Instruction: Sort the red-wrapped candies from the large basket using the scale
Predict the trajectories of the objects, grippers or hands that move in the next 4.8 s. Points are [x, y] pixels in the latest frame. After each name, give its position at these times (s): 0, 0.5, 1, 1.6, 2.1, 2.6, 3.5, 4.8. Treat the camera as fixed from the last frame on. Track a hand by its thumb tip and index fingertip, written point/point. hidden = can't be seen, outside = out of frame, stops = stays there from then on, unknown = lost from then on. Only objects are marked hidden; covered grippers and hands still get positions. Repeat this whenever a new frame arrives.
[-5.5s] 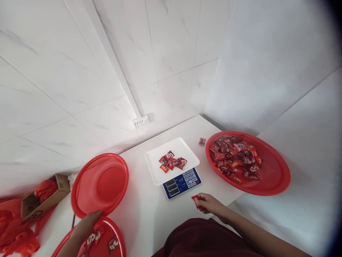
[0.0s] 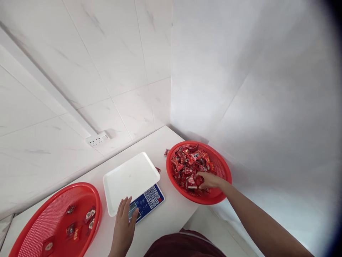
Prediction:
red candy with white oval logo: hidden hidden hidden [185, 172] [164, 187] [160, 194] [118, 189] [118, 189]
left hand: [136, 208]/[131, 198] [137, 210]/[133, 200] [140, 209]/[138, 200] [156, 204]/[155, 195] [161, 192]/[163, 191] [155, 196]/[156, 200] [143, 198]/[139, 194] [126, 222]/[123, 217]
right hand: [199, 186]/[194, 177] [187, 186]/[186, 167] [193, 176]/[191, 172] [183, 173]/[183, 169] [163, 186]/[158, 188] [159, 189]/[160, 194] [193, 183]/[189, 173] [142, 189]/[143, 180]

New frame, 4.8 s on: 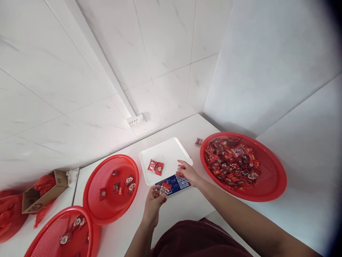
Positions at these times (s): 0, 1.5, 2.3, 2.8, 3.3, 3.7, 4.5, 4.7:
red candy with white label: [165, 188] [173, 193] [169, 163] stops
dark red candy: [180, 174] [182, 202] [183, 188] [181, 186] [180, 184] [161, 170] stops
left hand: [166, 191]/[161, 187] [163, 192]/[163, 195] [181, 190]/[183, 191] [180, 192]/[181, 188] [179, 191]/[177, 181] [165, 173]/[159, 169] [174, 184]/[173, 182] [177, 185]/[176, 182]
right hand: [177, 169]/[177, 161] [174, 195]/[177, 197] [182, 192]/[180, 177] [181, 188]/[182, 189] [183, 188]/[183, 179] [219, 173]/[219, 164] [233, 166]/[235, 161] [237, 167]/[237, 163]

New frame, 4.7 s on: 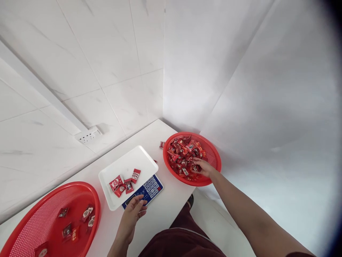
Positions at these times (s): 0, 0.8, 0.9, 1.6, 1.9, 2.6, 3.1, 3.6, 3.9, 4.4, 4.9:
dark red candy: hidden hidden hidden hidden hidden hidden [152, 202] [123, 181] [124, 177] stops
maroon candy: hidden hidden hidden hidden hidden hidden hidden hidden hidden [145, 224] [135, 226]
left hand: [143, 199]/[142, 197] [143, 205]/[142, 203] [145, 203]/[144, 201] [147, 201]/[146, 199] [147, 204]/[146, 202] [145, 205]/[145, 203] [152, 201]/[154, 203] [125, 192]/[123, 188] [144, 208]/[151, 205] [141, 219]/[145, 218] [129, 223]/[132, 223]
right hand: [192, 162]/[192, 158] [186, 161]/[185, 160] [183, 165]/[184, 165] [176, 175]/[172, 166] [182, 166]/[180, 164] [191, 162]/[189, 159] [153, 210]/[144, 200] [150, 204]/[148, 198] [146, 202]/[145, 199] [145, 227]/[142, 211] [144, 204]/[146, 200]

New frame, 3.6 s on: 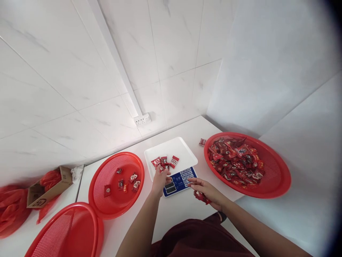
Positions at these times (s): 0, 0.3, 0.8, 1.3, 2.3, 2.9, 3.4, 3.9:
orange-red candy: hidden hidden hidden [187, 186] [177, 168] stops
maroon candy: hidden hidden [183, 200] [174, 197] [194, 214] [190, 221] hidden hidden
orange-red candy: hidden hidden hidden hidden [180, 212] [184, 208] [197, 210] [204, 209]
left hand: [169, 168]/[165, 166] [186, 186]/[190, 187] [181, 194]/[184, 196] [170, 193]/[171, 195] [188, 213]/[187, 215] [187, 213]/[186, 205] [197, 216]/[192, 197] [92, 224]/[105, 202]
right hand: [191, 185]/[188, 180] [188, 183]/[185, 180] [184, 202]/[180, 189] [184, 184]/[185, 182] [186, 217]/[189, 216] [188, 211]/[185, 208] [189, 197]/[188, 199] [197, 196]/[196, 198]

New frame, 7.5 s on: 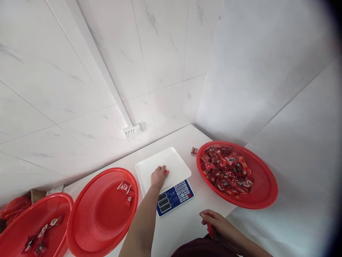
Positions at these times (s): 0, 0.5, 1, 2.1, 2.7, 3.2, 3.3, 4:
orange-red candy: [166, 173] [148, 183] [129, 195] stops
maroon candy: hidden hidden [182, 198] [155, 182] stops
orange-red candy: [210, 229] [201, 214] hidden [166, 180] stops
left hand: [168, 170]/[166, 167] [126, 187]/[118, 183] [185, 203]/[182, 190] [158, 192]/[146, 184] [179, 193]/[169, 186] [190, 189]/[181, 183] [190, 189]/[182, 184] [194, 192]/[189, 190]
right hand: [199, 212]/[201, 218] [194, 201]/[194, 205] [183, 185]/[180, 186] [194, 178]/[192, 172] [224, 189]/[221, 181] [224, 183]/[220, 172] [225, 185]/[220, 179] [234, 179]/[231, 176]

